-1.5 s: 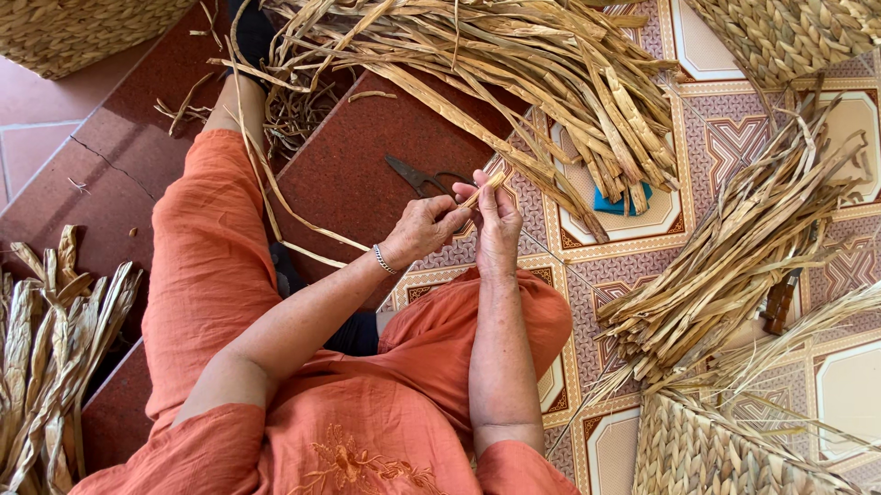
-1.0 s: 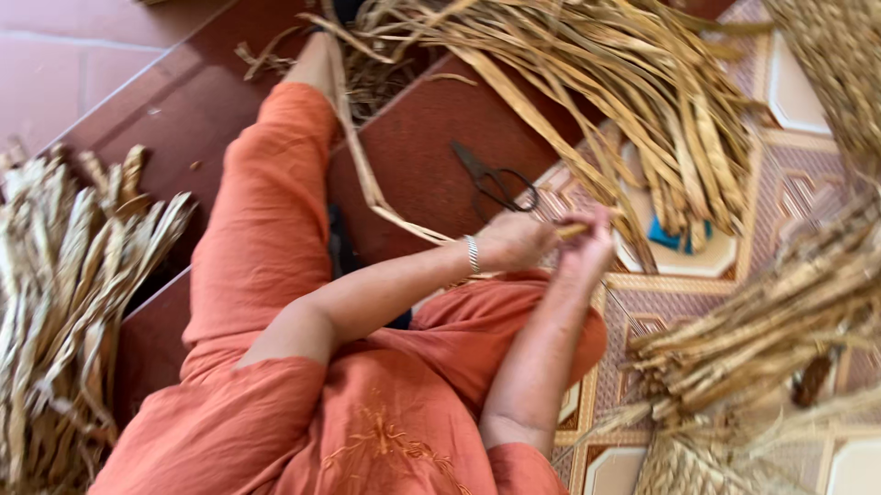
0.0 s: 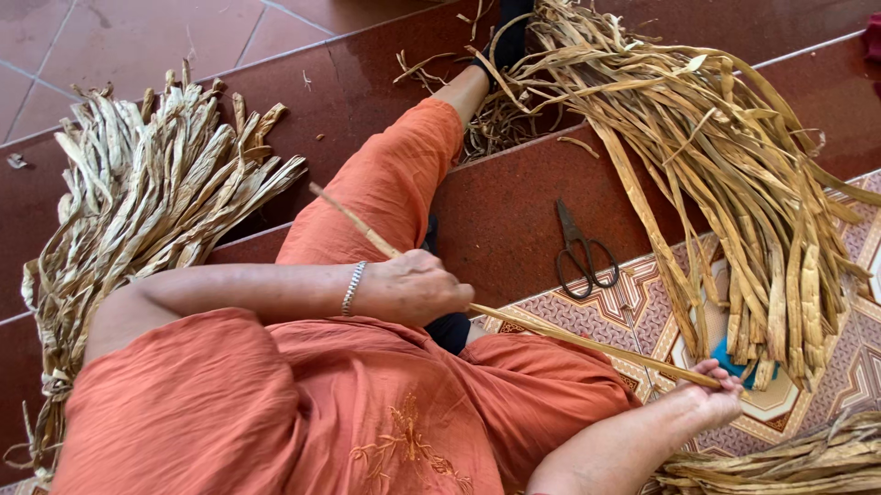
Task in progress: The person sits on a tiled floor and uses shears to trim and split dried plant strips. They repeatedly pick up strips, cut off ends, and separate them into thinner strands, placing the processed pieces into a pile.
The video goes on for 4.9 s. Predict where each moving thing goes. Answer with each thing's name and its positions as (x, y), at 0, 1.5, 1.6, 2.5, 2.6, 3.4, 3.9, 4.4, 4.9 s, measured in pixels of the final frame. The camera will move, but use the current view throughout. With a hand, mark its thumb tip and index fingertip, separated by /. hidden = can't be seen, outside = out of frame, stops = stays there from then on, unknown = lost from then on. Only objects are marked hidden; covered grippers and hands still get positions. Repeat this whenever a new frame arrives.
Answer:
black metal shears: (577, 250) (577, 250) (577, 250) (577, 250) (577, 250) (577, 250) (577, 250) (564, 258) (558, 276)
dried plant strip: hidden hidden hidden hidden hidden (601, 207) (513, 199) (517, 190) (526, 178)
left hand: (446, 309)/(446, 302) (455, 256)/(467, 247) (457, 256)/(467, 248) (456, 255)/(463, 250) (458, 256)/(465, 252) (494, 266)/(508, 257) (541, 274)/(538, 268) (533, 250)/(531, 252) (542, 237)/(543, 239)
right hand: (742, 385)/(740, 383) outside outside (689, 470)/(736, 490) (689, 463)/(732, 478) (636, 300)/(633, 296) (566, 296)/(581, 279) (556, 290)/(572, 268) (542, 269)/(557, 256)

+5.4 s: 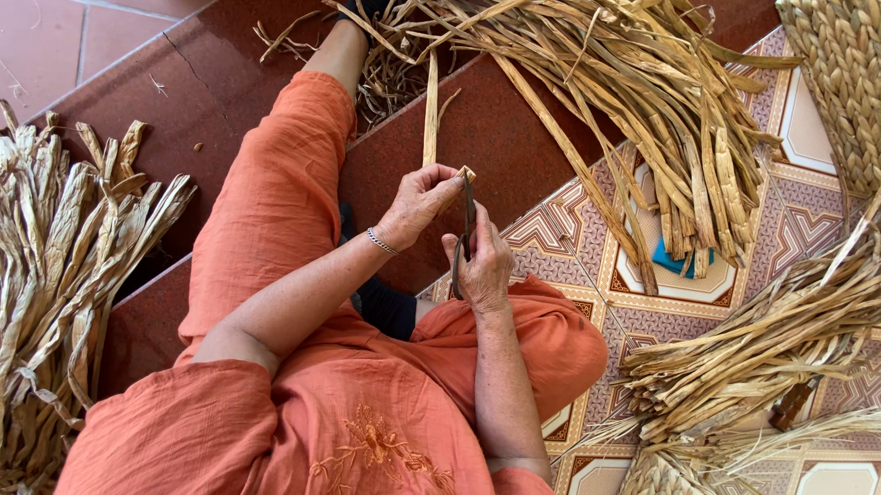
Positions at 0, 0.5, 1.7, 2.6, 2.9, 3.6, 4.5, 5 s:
black metal shears: (467, 227) (464, 230) (537, 232) (518, 217) (512, 240) (504, 229) (479, 214) (573, 231)
dried plant strip: (431, 121) (431, 119) (444, 196) (503, 211) (497, 230) (434, 279) (440, 288) (448, 293)
left hand: (459, 180)/(464, 183) (459, 178)/(459, 184) (445, 165)/(425, 134) (522, 277)/(522, 271) (484, 198)/(491, 182) (453, 162)/(463, 170) (422, 159)/(427, 161) (475, 216)/(496, 204)
right hand: (443, 233)/(475, 198) (450, 227)/(472, 203) (521, 235)/(519, 211) (508, 220)/(525, 204) (502, 246)/(512, 222) (494, 215)/(485, 208) (471, 204)/(470, 207) (600, 216)/(568, 207)

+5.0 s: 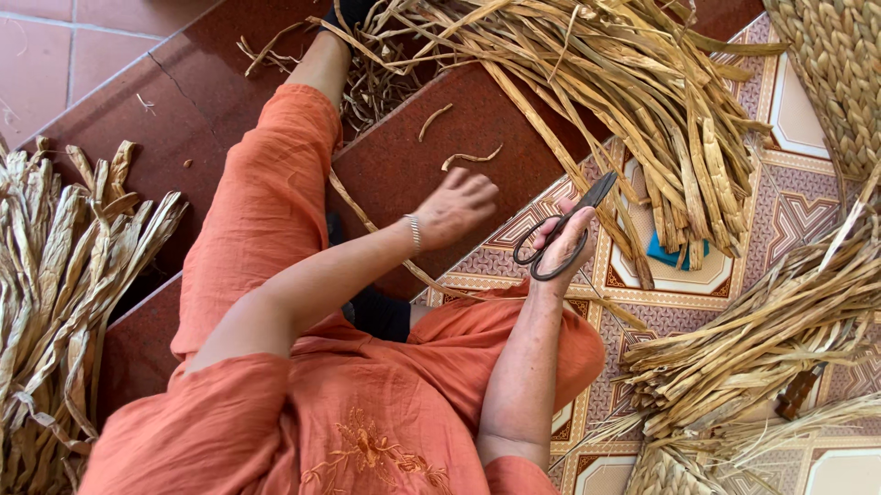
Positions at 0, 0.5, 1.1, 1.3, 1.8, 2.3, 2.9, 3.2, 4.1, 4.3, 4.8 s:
black metal shears: (564, 227) (635, 274) (640, 295) (639, 304) (652, 333) (636, 288) (580, 223) (554, 215) (510, 219) stops
dried plant strip: (546, 135) (546, 135) (546, 135) (546, 135) (546, 135) (471, 201) (412, 240) (379, 226) (398, 210) stops
left hand: (469, 216)/(489, 203) (384, 104)/(396, 90) (519, 238)/(549, 235) (463, 168)/(474, 168) (486, 156)/(503, 143) (481, 212)/(476, 206) (473, 241)/(477, 218) (513, 206)/(507, 204) (503, 170)/(502, 176) (504, 170)/(502, 180) (503, 177)/(500, 187)
right hand: (592, 210)/(561, 203) (680, 273)/(640, 249) (687, 303)/(651, 271) (689, 315)/(654, 281) (696, 352)/(670, 311) (651, 268)/(641, 269) (550, 216)/(572, 199) (528, 208)/(546, 189) (502, 208)/(509, 186) (500, 207)/(502, 197) (506, 206)/(502, 200)

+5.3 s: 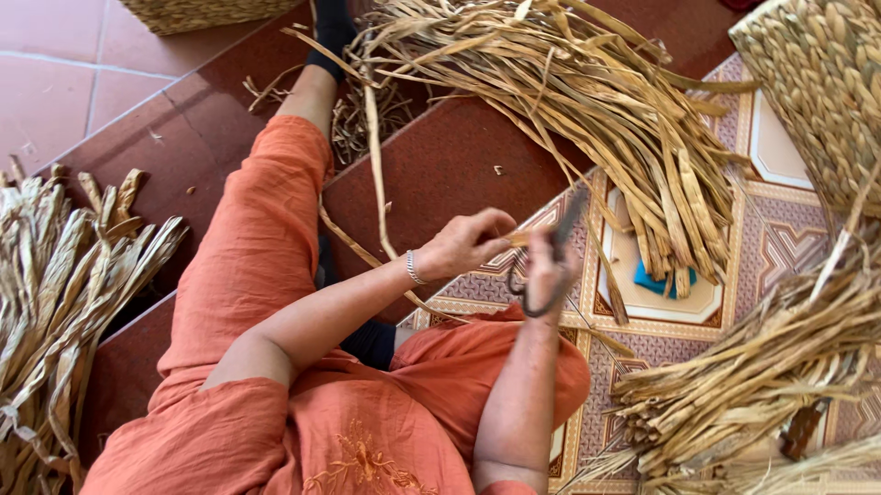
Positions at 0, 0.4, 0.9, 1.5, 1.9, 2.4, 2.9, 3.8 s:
black metal shears: (553, 247) (673, 334) (607, 289) (506, 282) (508, 261) (469, 232) (464, 229) (444, 255)
dried plant strip: (387, 245) (490, 231) (503, 282) (481, 271) (410, 295) (409, 295) (415, 299) (431, 299)
left hand: (507, 242)/(506, 228) (459, 219)/(457, 204) (504, 302)/(522, 293) (425, 128)/(411, 127) (417, 168)/(423, 171) (432, 203)/(434, 203) (407, 195)/(408, 194) (340, 206)/(336, 210)
right hand: (544, 235)/(542, 239) (686, 308)/(675, 312) (598, 265)/(606, 260) (487, 278)/(484, 272) (483, 254)/(490, 247) (448, 218)/(464, 207) (445, 220)/(457, 223) (425, 254)/(441, 246)

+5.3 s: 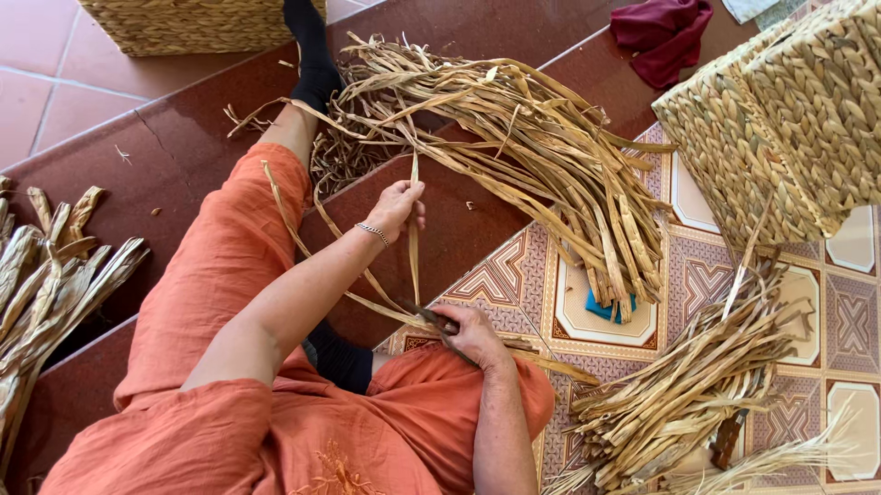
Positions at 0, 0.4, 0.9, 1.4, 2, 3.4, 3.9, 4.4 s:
black metal shears: (440, 325) (484, 297) (452, 280) (406, 300) (420, 244) (553, 330) (516, 301) (527, 304)
dried plant strip: (414, 234) (413, 222) (434, 265) (380, 263) (353, 311) hidden hidden hidden
dried plant strip: hidden hidden hidden hidden hidden (361, 266) (400, 280) (397, 311)
left hand: (423, 183)/(425, 190) (419, 214)/(423, 210) (432, 327)/(437, 318) (378, 176)/(392, 178) (393, 208)/(397, 217) (425, 295)/(431, 285) (415, 284)/(416, 279) (401, 313)/(404, 306)
right hand: (440, 329)/(431, 308) (461, 299)/(468, 279) (434, 280)/(442, 262) (388, 298)/(397, 277) (404, 235)/(410, 225) (566, 307)/(563, 312) (520, 282)/(513, 284) (517, 285)/(526, 281)

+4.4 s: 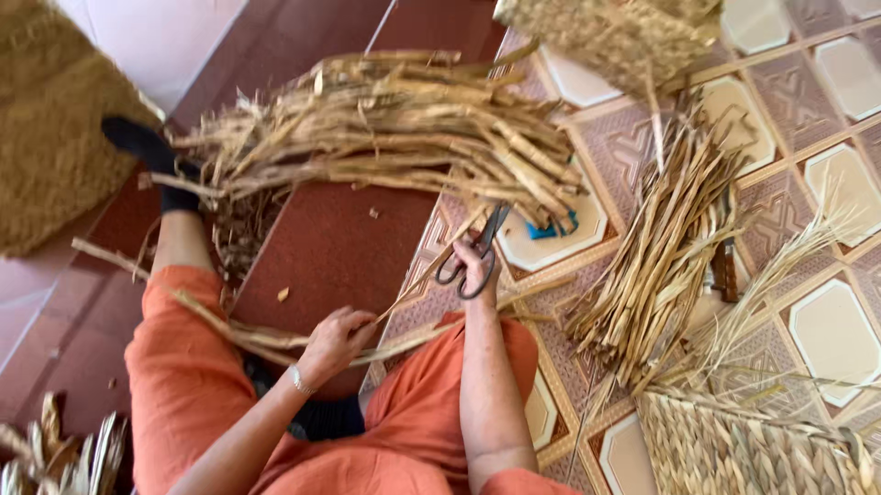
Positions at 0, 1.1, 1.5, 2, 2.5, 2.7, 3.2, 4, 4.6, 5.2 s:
black metal shears: (476, 252) (438, 255) (422, 260) (424, 264) (429, 262) (462, 253) (512, 259) (485, 263) (482, 248) (443, 249)
dried plant strip: (365, 327) (325, 331) (306, 335) (289, 318) (301, 333) (305, 331) (322, 313) (346, 319) stops
dried plant strip: hidden hidden hidden hidden hidden hidden hidden (365, 277) (353, 304) (373, 314)
left hand: (370, 327)/(371, 319) (410, 236)/(413, 234) (398, 226)/(403, 224) (403, 231)/(408, 236) (409, 243)/(412, 249) (415, 260)/(414, 256) (460, 261)/(472, 253) (403, 268)/(404, 268) (361, 307)/(342, 311) (426, 211)/(429, 207)
right hand: (456, 241)/(465, 232) (410, 255)/(421, 242) (416, 250)/(405, 246) (420, 255)/(411, 256) (428, 250)/(419, 260) (477, 234)/(452, 240) (539, 239)/(503, 236) (478, 242)/(477, 241) (463, 235)/(476, 221) (413, 253)/(426, 239)

